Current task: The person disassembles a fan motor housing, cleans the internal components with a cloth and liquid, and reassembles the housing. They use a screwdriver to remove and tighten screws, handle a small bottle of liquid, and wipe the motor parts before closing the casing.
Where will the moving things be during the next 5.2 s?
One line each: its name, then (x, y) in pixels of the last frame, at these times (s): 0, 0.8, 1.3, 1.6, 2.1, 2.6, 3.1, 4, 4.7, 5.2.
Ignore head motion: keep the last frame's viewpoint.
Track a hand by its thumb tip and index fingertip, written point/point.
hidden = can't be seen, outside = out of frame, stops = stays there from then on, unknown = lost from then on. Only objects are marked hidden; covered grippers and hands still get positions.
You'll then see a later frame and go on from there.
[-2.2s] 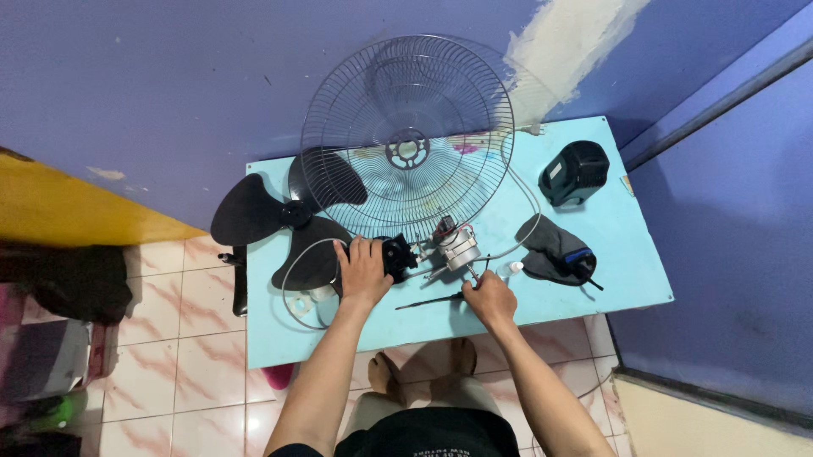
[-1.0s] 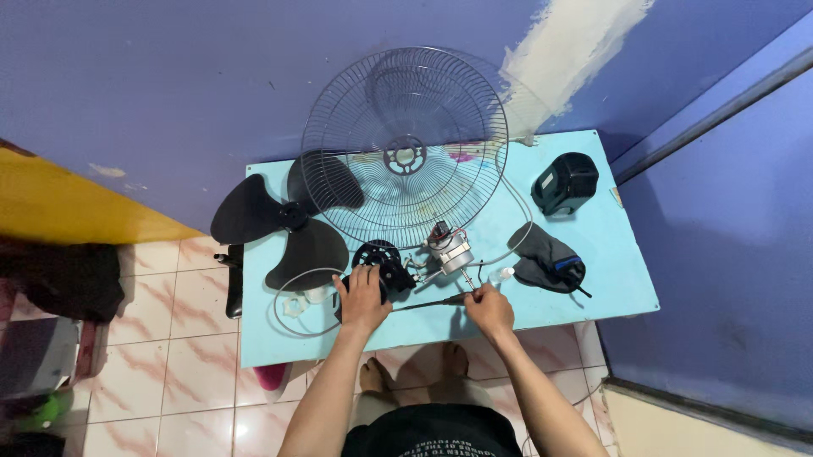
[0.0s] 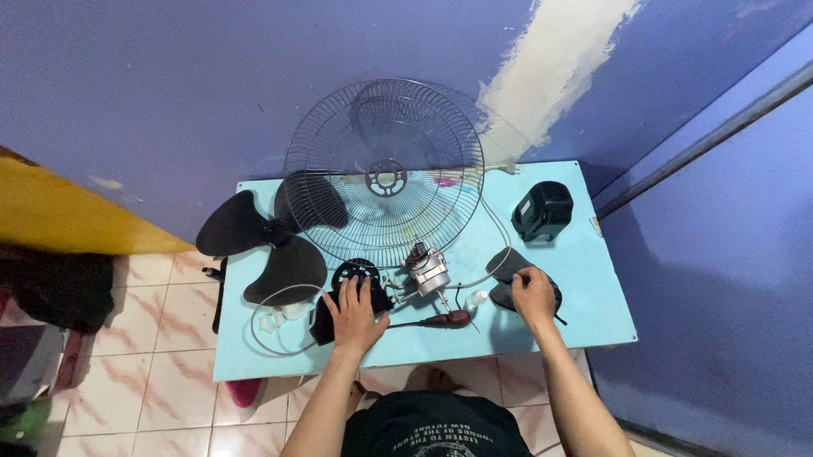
grey cloth with blue trim: (518, 279) (537, 286) (410, 313) (388, 305) (416, 312) (432, 318) (442, 318) (444, 338) (452, 345) (452, 347)
silver fan motor: (428, 270) (428, 270) (428, 270) (428, 270) (428, 270) (428, 270) (428, 270) (432, 281) (438, 289) (442, 286)
black plastic fan base and neck: (348, 300) (345, 310) (345, 310) (345, 310) (345, 310) (345, 310) (345, 310) (356, 305) (361, 308) (362, 317)
left hand: (388, 316)/(366, 280) (425, 312)/(414, 298) (410, 306)/(408, 307) (385, 295)/(374, 286) (423, 307)/(417, 290) (429, 321)/(422, 311) (406, 303)/(403, 297) (358, 340)/(342, 295) (366, 341)/(346, 299) (348, 262)/(331, 263)
right hand: (517, 276)/(522, 275) (540, 277)/(550, 267) (407, 348)/(413, 306) (409, 341)/(419, 323) (438, 335)/(446, 325) (439, 328)/(443, 308) (443, 318)/(458, 304) (447, 314)/(450, 306) (450, 325)/(459, 313) (451, 325)/(453, 317)

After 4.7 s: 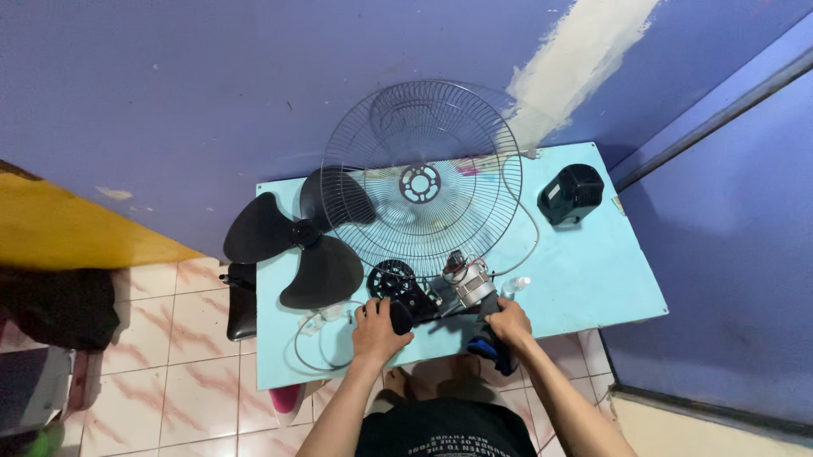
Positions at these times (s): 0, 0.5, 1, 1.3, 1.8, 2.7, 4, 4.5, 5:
grey cloth with blue trim: (489, 335) (490, 337) (491, 337) (494, 343) (497, 352) (494, 357) (512, 339) (501, 252) (489, 227)
round wire fan guard: (420, 180) (423, 181) (421, 188) (420, 192) (413, 208) (409, 233) stops
silver fan motor: (470, 281) (475, 277) (482, 284) (491, 286) (494, 295) (488, 297) (492, 278) (452, 220) (443, 215)
black plastic fan base and neck: (398, 305) (400, 313) (400, 313) (400, 313) (400, 313) (409, 317) (386, 303) (389, 263) (396, 264)
left hand: (412, 337)/(387, 297) (381, 259)/(362, 261) (366, 262)/(357, 253) (359, 263)/(350, 248) (353, 274)/(344, 261) (410, 350)/(376, 313) (389, 343)/(341, 295) (390, 289)/(344, 253) (403, 278)/(363, 250)
right hand: (487, 316)/(493, 304) (488, 316)/(488, 308) (492, 322)/(490, 312) (498, 326)/(495, 316) (501, 338)/(496, 326) (496, 341)/(493, 329) (511, 321)/(504, 308) (487, 240)/(485, 226) (477, 220)/(471, 211)

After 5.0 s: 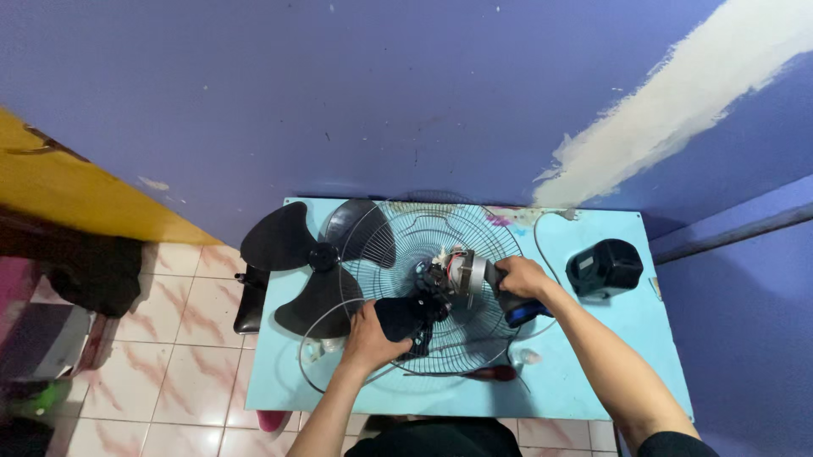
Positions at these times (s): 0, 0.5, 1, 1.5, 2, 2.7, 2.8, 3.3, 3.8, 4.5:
grey cloth with blue trim: (513, 297) (516, 291) (517, 296) (516, 314) (463, 338) (493, 296) (491, 294) (512, 295) (492, 296) (502, 307)
silver fan motor: (466, 273) (466, 272) (470, 270) (470, 268) (470, 268) (472, 264) (470, 263) (466, 256) (471, 261) (490, 261)
left hand: (408, 343)/(374, 299) (412, 351)/(374, 309) (412, 357)/(375, 306) (412, 365)/(371, 305) (464, 337)/(463, 322) (464, 281)/(460, 258) (458, 275)/(458, 257) (449, 256)/(442, 253) (447, 257)/(441, 253) (487, 286)/(489, 272)
right hand: (502, 287)/(497, 274) (504, 281)/(495, 271) (505, 275)/(497, 265) (513, 294)/(519, 279) (469, 327)/(477, 317) (499, 278)/(499, 263) (495, 274)/(492, 259) (472, 282)/(468, 269) (496, 278)/(491, 254) (513, 290)/(511, 278)

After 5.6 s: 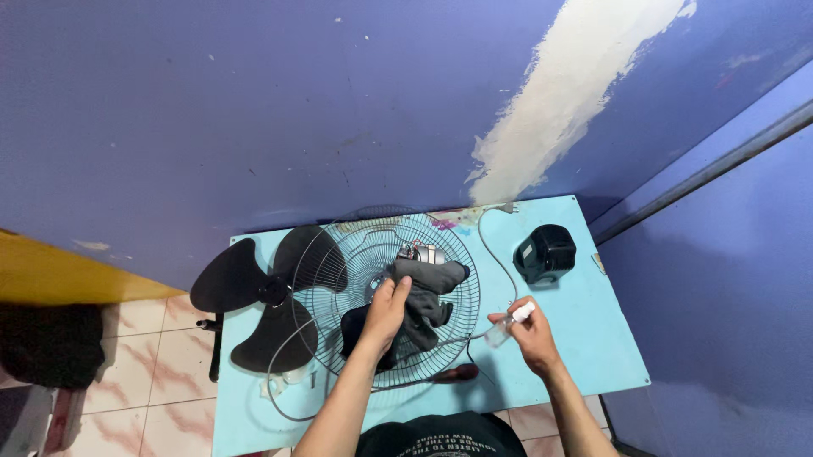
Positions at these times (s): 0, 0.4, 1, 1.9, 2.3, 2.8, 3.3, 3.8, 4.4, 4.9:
grey cloth with blue trim: (420, 298) (437, 310) (426, 292) (440, 289) (440, 290) (434, 285) (437, 286) (433, 284) (434, 278) (440, 273)
small clear spray bottle: (507, 325) (490, 294) (468, 298) (474, 305) (479, 300) (500, 302) (481, 302) (492, 293) (504, 295) (485, 307)
left hand: (407, 278)/(415, 285) (433, 303)/(431, 286) (415, 271)/(428, 274) (426, 274)/(437, 275) (427, 275)/(438, 277) (412, 266)/(427, 264) (418, 265)/(432, 262) (414, 263)/(428, 266) (410, 255)/(423, 263) (423, 253)/(431, 264)
right hand: (504, 324)/(506, 313) (458, 301)/(466, 296) (463, 293)/(458, 283) (472, 285)/(462, 311) (480, 280)/(467, 304) (503, 276)/(487, 300) (478, 285)/(470, 310) (494, 275)/(480, 299) (503, 275)/(490, 300) (486, 287)/(474, 310)

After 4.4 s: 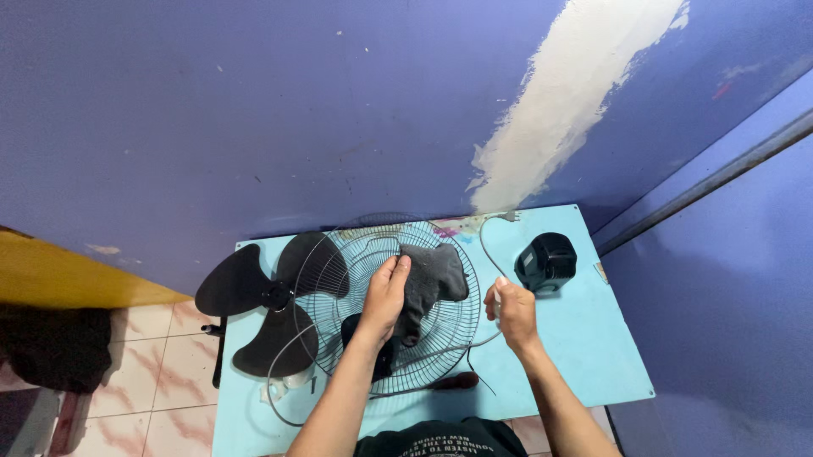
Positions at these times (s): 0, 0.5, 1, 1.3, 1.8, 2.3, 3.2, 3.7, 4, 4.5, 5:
grey cloth with blue trim: (429, 282) (436, 277) (448, 313) (455, 318) (477, 311) (468, 300) (463, 301) (449, 293) (457, 303) (440, 278) (428, 270)
small clear spray bottle: (500, 300) (482, 311) (532, 287) (539, 303) stops
left hand: (406, 259)/(419, 267) (419, 257)/(428, 268) (426, 285)/(434, 281) (443, 291)/(445, 292) (473, 296)/(471, 290) (440, 307)/(434, 297) (413, 285)/(407, 283) (403, 275)/(398, 278) (396, 268)/(390, 269) (400, 267)/(398, 255) (400, 265)/(398, 259)
right hand: (500, 279)/(487, 304) (483, 291)/(471, 314) (522, 284)/(529, 282) (528, 297)/(537, 293) (478, 309)/(482, 298) (469, 266)/(470, 267) (435, 294)/(431, 279) (436, 288)/(433, 261) (441, 309)/(428, 281) (415, 278)/(413, 265) (419, 273)/(417, 261)

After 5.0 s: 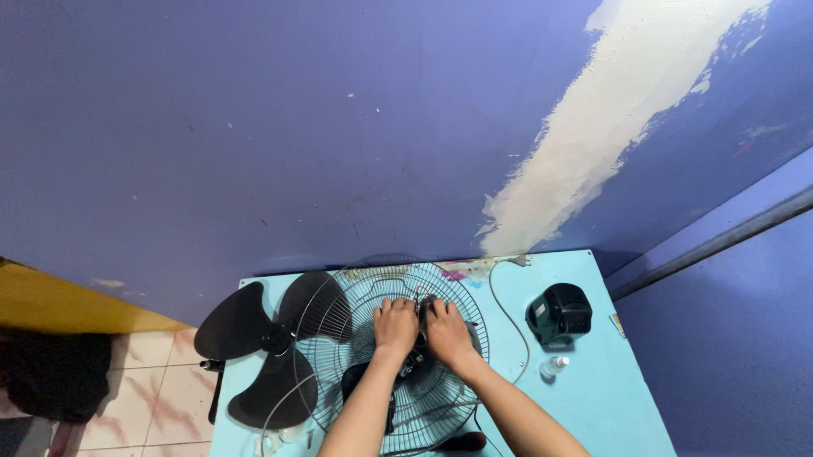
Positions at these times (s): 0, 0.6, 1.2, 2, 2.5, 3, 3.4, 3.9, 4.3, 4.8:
grey cloth with blue trim: (442, 324) (457, 338) (464, 353) (451, 352) (457, 355) (457, 356) (458, 351) (465, 346) (438, 332) (443, 346)
right hand: (432, 327)/(431, 313) (428, 342)/(426, 321) (432, 368)/(429, 350) (446, 362)/(442, 332) (449, 358)/(449, 339) (451, 353)/(449, 338) (451, 320)/(444, 304) (460, 309)/(456, 297) (429, 312)/(427, 302) (441, 337)/(431, 329)

